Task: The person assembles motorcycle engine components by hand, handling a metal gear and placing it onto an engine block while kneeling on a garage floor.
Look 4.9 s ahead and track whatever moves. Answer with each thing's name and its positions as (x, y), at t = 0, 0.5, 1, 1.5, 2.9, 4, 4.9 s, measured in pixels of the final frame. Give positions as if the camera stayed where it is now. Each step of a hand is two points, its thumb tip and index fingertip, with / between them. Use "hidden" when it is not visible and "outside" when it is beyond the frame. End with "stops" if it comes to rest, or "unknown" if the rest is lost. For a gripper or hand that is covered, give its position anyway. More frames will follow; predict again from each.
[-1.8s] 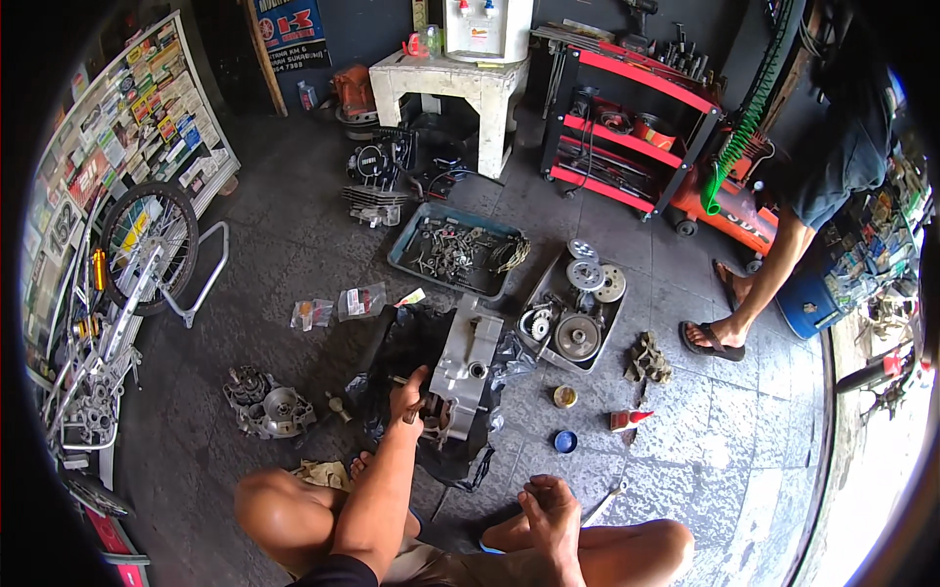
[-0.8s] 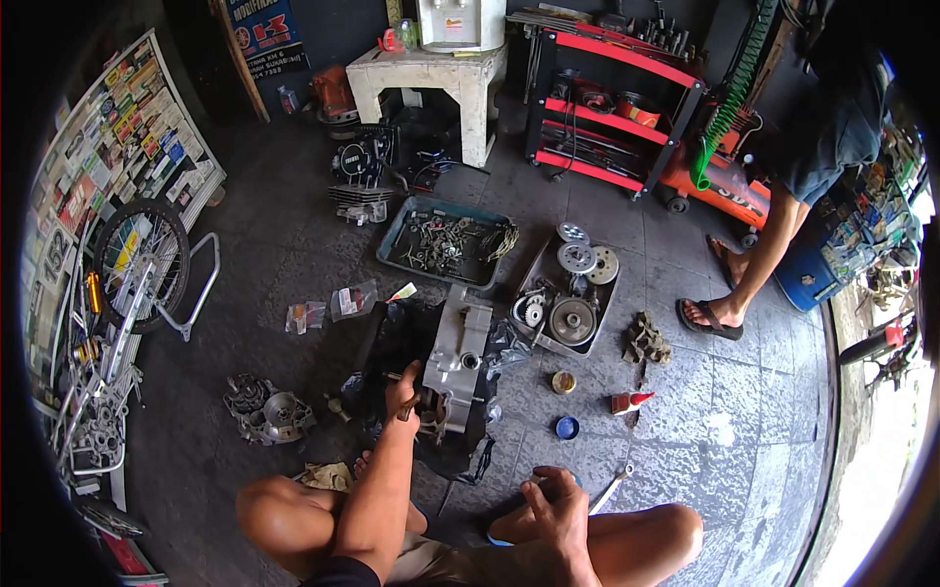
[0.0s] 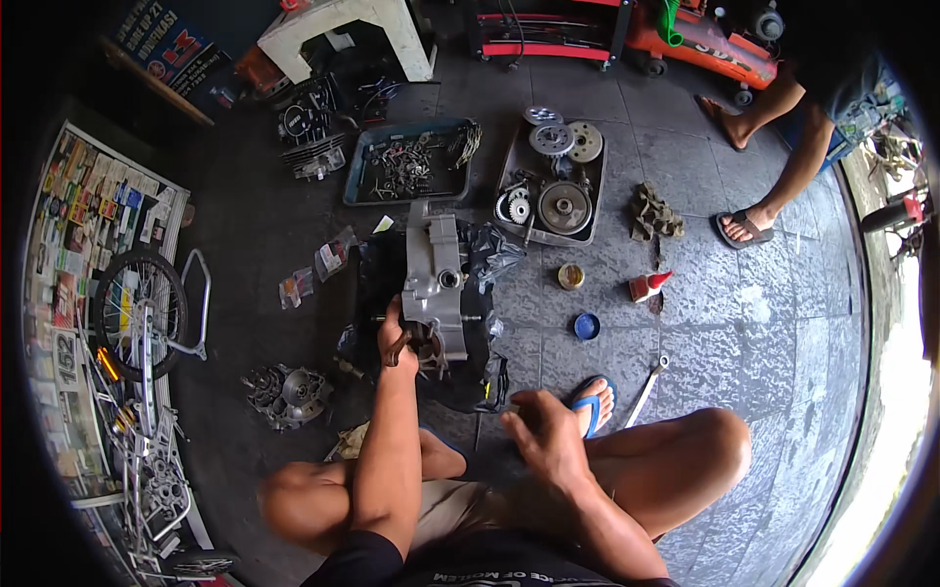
silver engine crankcase with connecting rod: (435, 285) (436, 288) (443, 283) (440, 287) (433, 288) (448, 285) (457, 281)
large steel sprocket with round holes: hidden hidden hidden hidden (556, 361) (530, 356) (529, 387)
right hand: (509, 414)/(520, 400) (538, 391)/(551, 374) (780, 204)/(772, 194) (833, 49)/(790, 47) (569, 352)/(566, 358) (532, 381)/(539, 377) (588, 354)/(627, 349)

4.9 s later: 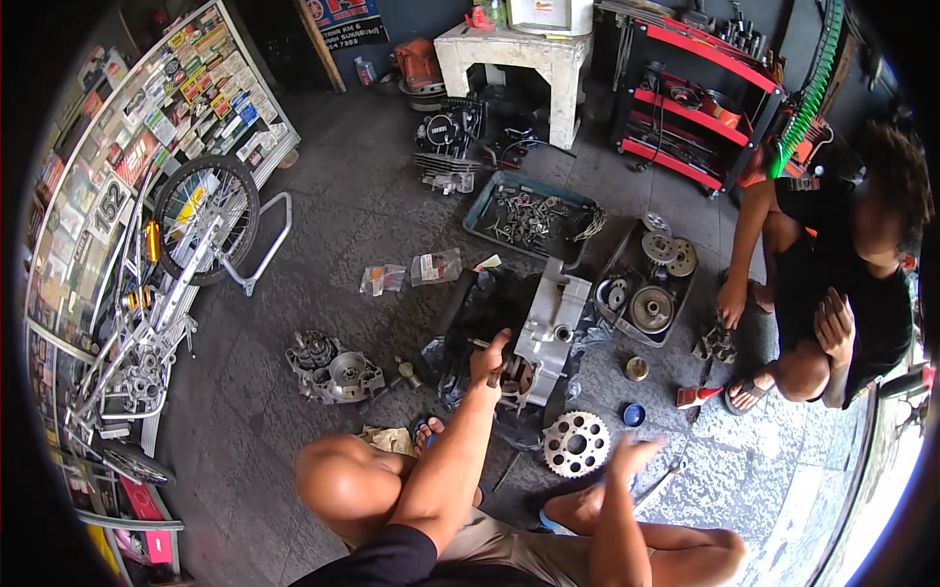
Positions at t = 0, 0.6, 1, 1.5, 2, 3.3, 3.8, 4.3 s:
silver engine crankcase with connecting rod: (546, 335) (543, 336) (549, 334) (555, 326) (520, 323) (529, 341) (473, 315) (499, 301)
left hand: (498, 331)/(498, 343) (507, 333)/(503, 342) (505, 332)/(505, 339) (509, 331)/(512, 335) (495, 329)/(510, 335) (498, 336)/(519, 340) (468, 316)/(488, 321) (522, 302)/(540, 311)
right hand: (622, 436)/(655, 442) (642, 449)/(644, 450) (610, 402)/(614, 402) (559, 365)/(560, 370) (521, 347)/(525, 354) unknown

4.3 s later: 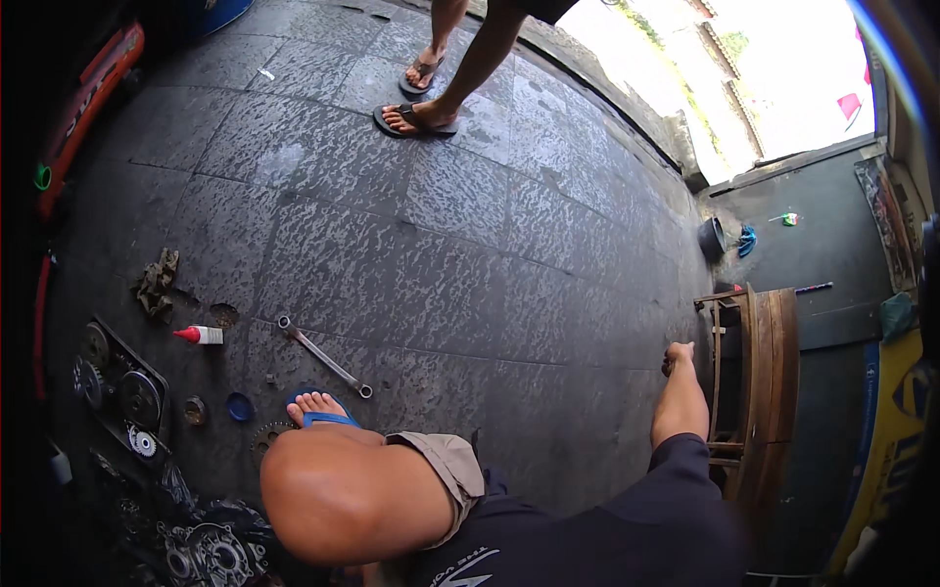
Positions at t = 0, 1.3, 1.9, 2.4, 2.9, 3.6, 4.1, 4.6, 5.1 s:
silver engine crankcase with connecting rod: (209, 555) (233, 542) (224, 537) (223, 539) (222, 541) (219, 530) (214, 519) (210, 516) (210, 501)
large steel sprocket with round holes: (270, 440) (270, 440) (296, 457) (203, 530) (228, 549) (231, 523) (215, 500) (217, 517) (213, 495)
left hand: (198, 531)/(196, 508) (240, 558)/(233, 538) (231, 559)/(226, 536) (233, 559)/(226, 537) (245, 563)/(233, 540) (241, 553)/(232, 534) (229, 532)/(233, 527) (229, 530)/(227, 519) (231, 522)/(227, 505)
right hand: (673, 347)/(684, 343) (293, 419)/(274, 408) (287, 430)/(273, 418) (174, 476)/(171, 462) (207, 505)/(210, 506) (208, 494)/(209, 484) (194, 474)/(195, 471) (194, 441)/(201, 442) (314, 433)/(316, 430)

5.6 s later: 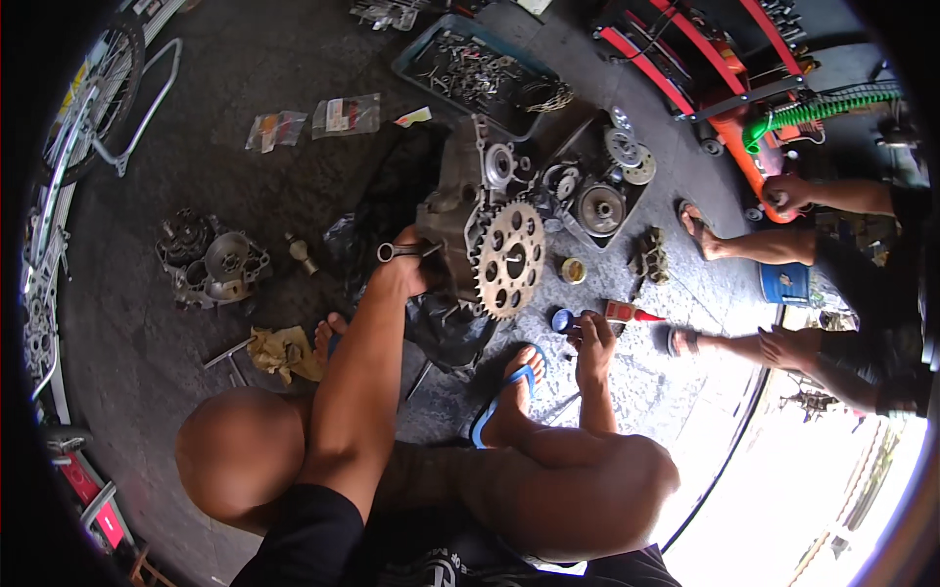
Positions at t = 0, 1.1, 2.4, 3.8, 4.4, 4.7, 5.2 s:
silver engine crankcase with connecting rod: (470, 213) (450, 204) (432, 199) (465, 220) (459, 219) (467, 216) (459, 216)
large steel sprocket with round holes: (510, 260) (472, 255) (451, 253) (503, 265) (498, 264) stops
dark round ball bearing: hidden hidden (596, 300) (596, 300) (505, 265) (510, 267) (593, 356)
left hand: (442, 225)/(451, 238) (423, 206)/(460, 217) (406, 214)/(431, 222) (437, 218)/(464, 230) (438, 217)/(465, 227) (441, 213)/(468, 224) (429, 212)/(460, 225)
right hand: (588, 316)/(584, 312) (575, 346)/(591, 328) (575, 322)/(591, 322) (593, 305)/(588, 303) (499, 292)/(520, 243) (502, 290)/(526, 249) (579, 347)/(589, 352)

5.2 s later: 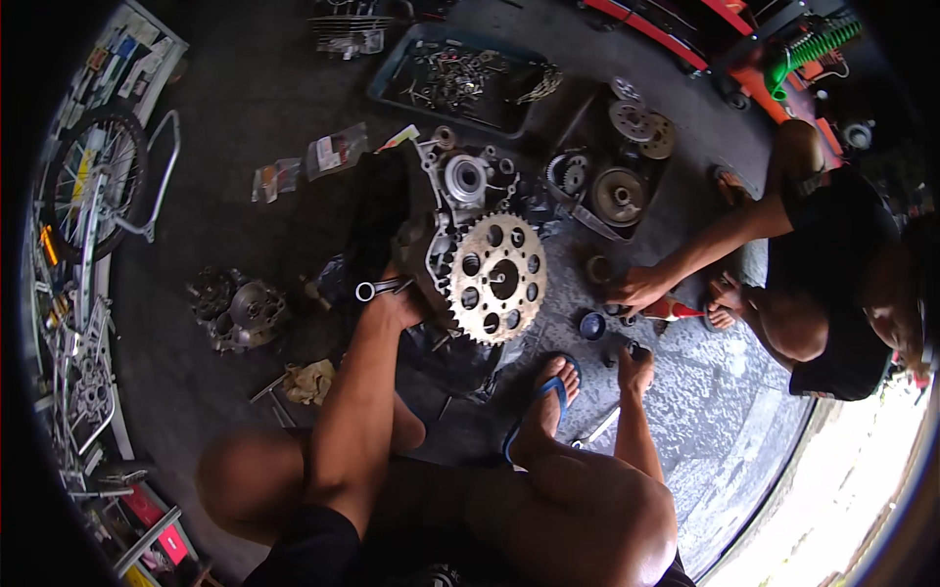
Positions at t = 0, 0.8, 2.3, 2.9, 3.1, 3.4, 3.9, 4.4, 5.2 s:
right hand: (621, 346)/(633, 350) (512, 321)/(536, 272) (502, 316)/(528, 264) (504, 308)/(522, 255) (505, 306)/(521, 254) (503, 304)/(518, 256) (503, 305)/(522, 252) (506, 311)/(524, 254) (517, 310)/(530, 261)

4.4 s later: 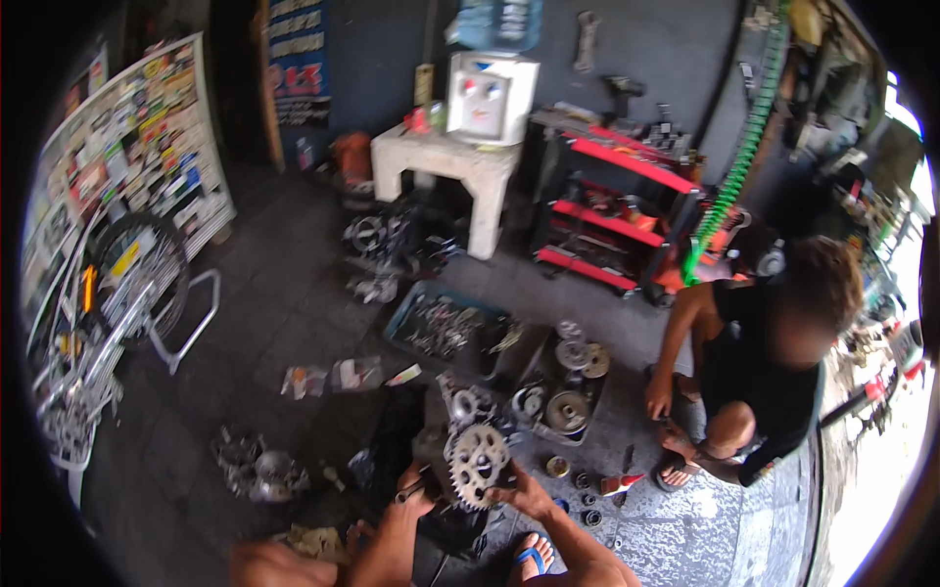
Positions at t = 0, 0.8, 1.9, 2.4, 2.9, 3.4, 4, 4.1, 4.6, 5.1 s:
large steel sprocket with round holes: (479, 467) (493, 465) (504, 462) (501, 464) (502, 464) (501, 467) (499, 466) (499, 467) (488, 470) (483, 472)
right hand: (492, 493)/(503, 457) (499, 492)/(508, 462) (506, 491)/(527, 451) (504, 472)/(514, 466) (505, 458)/(511, 467) (502, 461)/(506, 469) (526, 461)/(523, 467) (523, 466)/(521, 466) (503, 480)/(515, 463) (493, 476)/(502, 471)

